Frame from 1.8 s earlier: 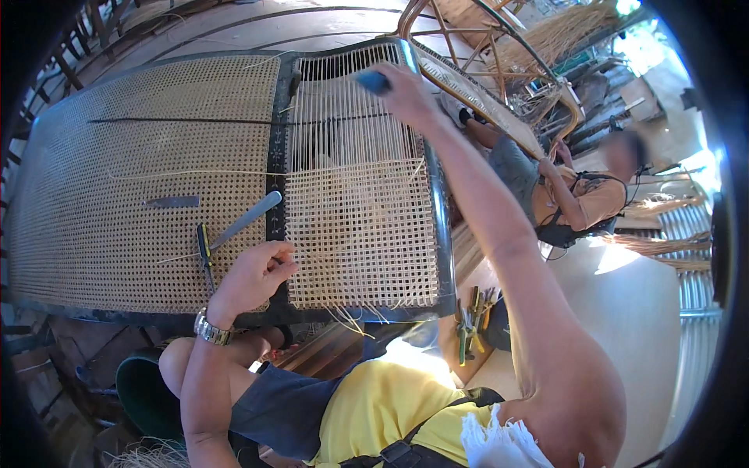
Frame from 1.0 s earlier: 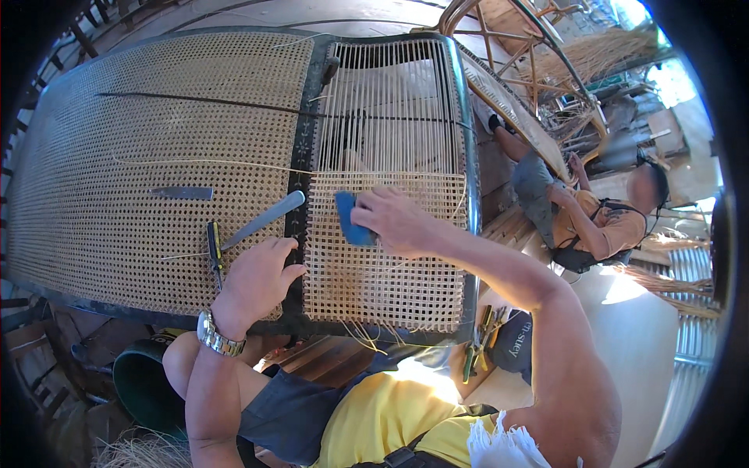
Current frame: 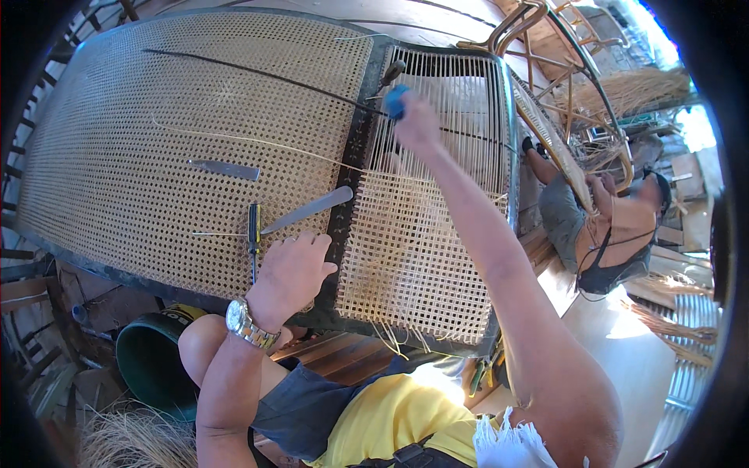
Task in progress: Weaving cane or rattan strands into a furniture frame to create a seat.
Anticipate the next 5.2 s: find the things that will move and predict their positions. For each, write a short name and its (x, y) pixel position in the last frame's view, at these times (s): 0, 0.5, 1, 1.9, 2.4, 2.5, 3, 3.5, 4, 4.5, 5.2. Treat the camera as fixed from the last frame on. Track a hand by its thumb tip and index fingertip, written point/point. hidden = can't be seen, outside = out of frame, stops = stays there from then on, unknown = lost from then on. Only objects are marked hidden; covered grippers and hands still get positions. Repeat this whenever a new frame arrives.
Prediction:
blue sponge: (396, 102) (316, 110) stops
thin cane strand: hidden hidden hidden (455, 189) (392, 163) (396, 165) (541, 188) (518, 154) (497, 169) stops
left hand: (332, 268)/(323, 245) (336, 270)/(327, 248) (339, 270)/(329, 250) (406, 212)/(402, 224) (317, 152)/(300, 157) (316, 153)/(300, 157) (494, 207)/(475, 170) (521, 235)/(521, 219) (495, 163)/(492, 162) (491, 175)/(479, 175) (489, 172)/(486, 177)
right hand: (401, 119)/(402, 104) (336, 134)/(352, 100) (362, 105)/(363, 104) (481, 194)/(471, 187) (459, 175)/(459, 174) (461, 176)/(462, 176) (605, 169)/(599, 169) (528, 159)/(527, 154) (498, 175)/(495, 172) (501, 175)/(499, 180) (501, 177)/(502, 185)

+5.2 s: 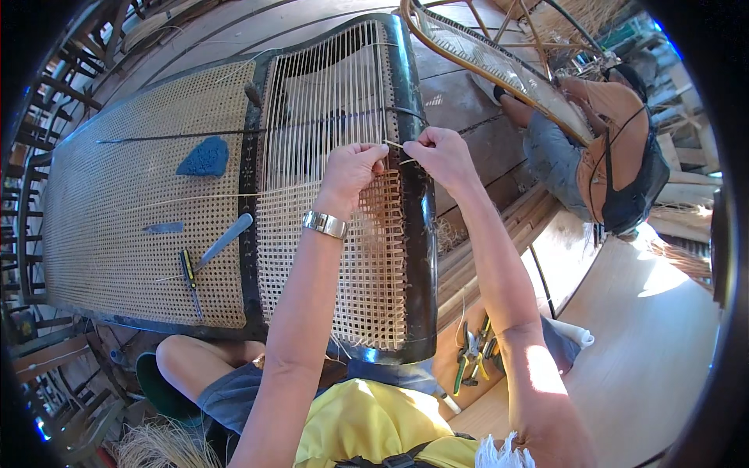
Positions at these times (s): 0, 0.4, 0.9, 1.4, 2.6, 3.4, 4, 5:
thin cane strand: (396, 144) (384, 143) (386, 145) (386, 146) (380, 144) (324, 151) (298, 173) (430, 183)
left hand: (386, 146)/(387, 152) (378, 150)/(373, 150) (377, 147)/(378, 155) (374, 143)/(373, 151) (363, 146)/(364, 154) (238, 146)/(239, 151) (189, 190)/(194, 193) (356, 163)/(355, 158)
right hand: (407, 145)/(419, 153) (396, 145)/(407, 149) (394, 146)/(406, 148) (401, 149)/(407, 151) (397, 149)/(404, 146) (403, 151)/(405, 142) (411, 147)/(419, 119) (447, 135)/(441, 131)

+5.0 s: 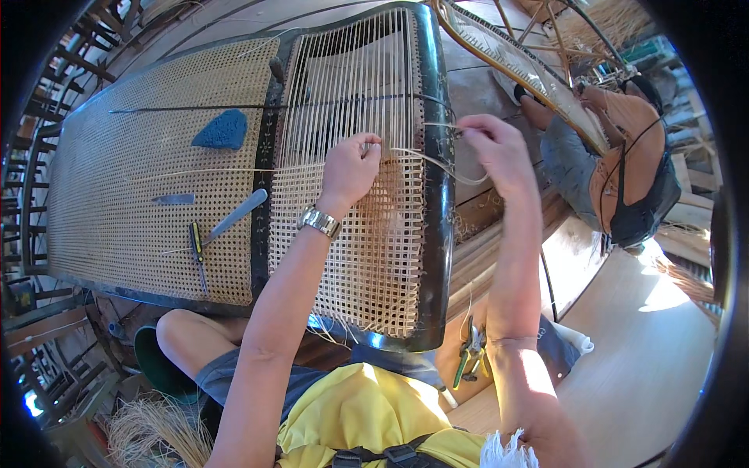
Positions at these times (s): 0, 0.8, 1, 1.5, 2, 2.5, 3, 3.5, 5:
thin cane strand: (451, 173) (403, 132) (405, 133) (395, 137) (390, 143) stops
left hand: (377, 147)/(376, 141) (388, 145)/(384, 151) (386, 140)/(386, 146) (383, 139)/(382, 146) (379, 144)/(375, 144) (367, 139)/(370, 146) (351, 149)/(352, 153) (347, 147)/(350, 149) (366, 146)/(367, 153)
right hand: (471, 127)/(465, 122) (421, 132)/(424, 132) (425, 133)/(430, 134) (417, 136)/(423, 138) (406, 143)/(413, 146) (401, 145)/(407, 147) (401, 138)/(407, 142) stops

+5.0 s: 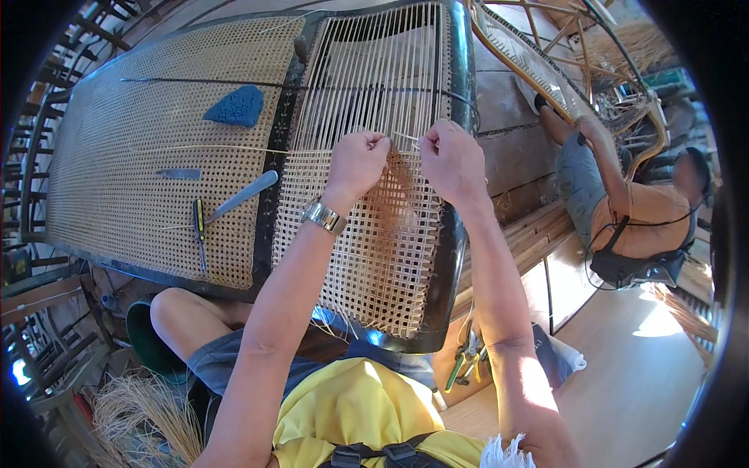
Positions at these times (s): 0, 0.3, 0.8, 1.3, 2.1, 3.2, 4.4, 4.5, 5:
thin cane strand: (408, 137) (407, 138) (408, 138) (401, 135) (403, 138) (399, 135) (395, 107) (407, 112) (419, 119)
left hand: (387, 139)/(386, 145) (390, 136)/(390, 142) (386, 135)/(388, 137) (385, 141)/(390, 140) (384, 138)/(385, 142) (375, 116)/(381, 127) (289, 107)/(295, 113) (298, 133)/(302, 138) (328, 170)/(331, 174)
right hand: (428, 137)/(434, 141) (427, 139)/(433, 142) (430, 140)/(435, 143) (419, 137)/(422, 138) (423, 141)/(427, 144) (417, 138)/(415, 136) (387, 71)/(384, 68) (401, 70)/(398, 69) (416, 84)/(417, 85)

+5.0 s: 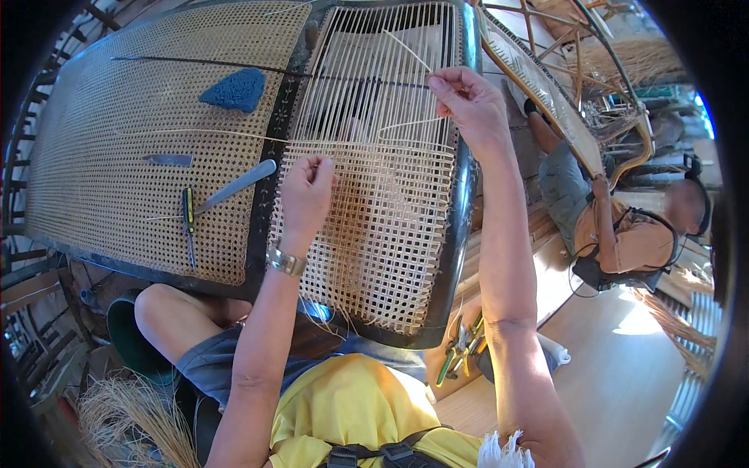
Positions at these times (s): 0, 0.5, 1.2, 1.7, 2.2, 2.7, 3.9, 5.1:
left hand: (330, 162)/(332, 166) (383, 183)/(376, 179) (377, 163)/(373, 154) (385, 157)/(379, 151) (378, 164)/(373, 157) (381, 162)/(373, 156) (410, 174)/(406, 163) (431, 175)/(416, 152)
right hand: (432, 83)/(431, 84) (441, 103)/(441, 100) (440, 103)/(440, 100) (440, 103)/(441, 102) stops

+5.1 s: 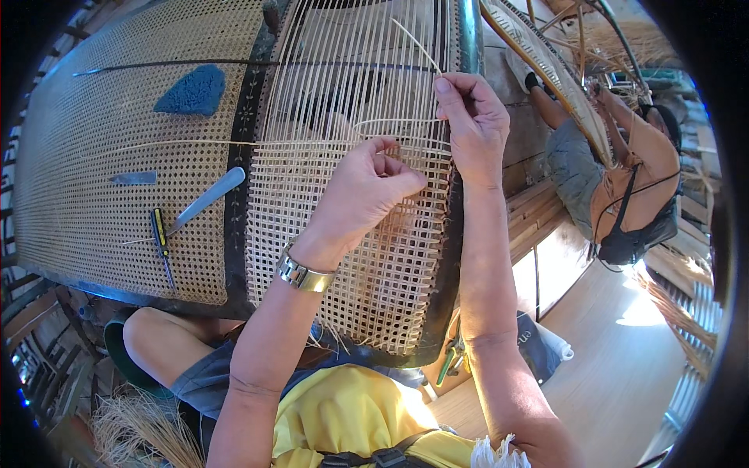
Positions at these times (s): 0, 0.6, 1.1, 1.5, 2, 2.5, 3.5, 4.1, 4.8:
thin cane strand: (427, 119) (425, 119) (424, 119) (425, 120) (426, 119) (421, 116) (333, 132) (326, 123) (321, 138)
left hand: (424, 179)/(404, 146) (357, 233)/(340, 190) (417, 202)/(399, 158) (417, 197)/(401, 157) (411, 210)/(398, 158) (376, 125)/(359, 131) (349, 126)/(333, 132) (344, 122)/(332, 127) (339, 127)/(329, 139)
right hand: (440, 84)/(439, 82) (441, 82)/(439, 80) (440, 83)/(439, 80) (441, 83)/(438, 80) (445, 83)/(444, 80) (444, 83)/(442, 76) (426, 137)/(417, 136) (476, 150)/(477, 132) (420, 155)/(445, 139)

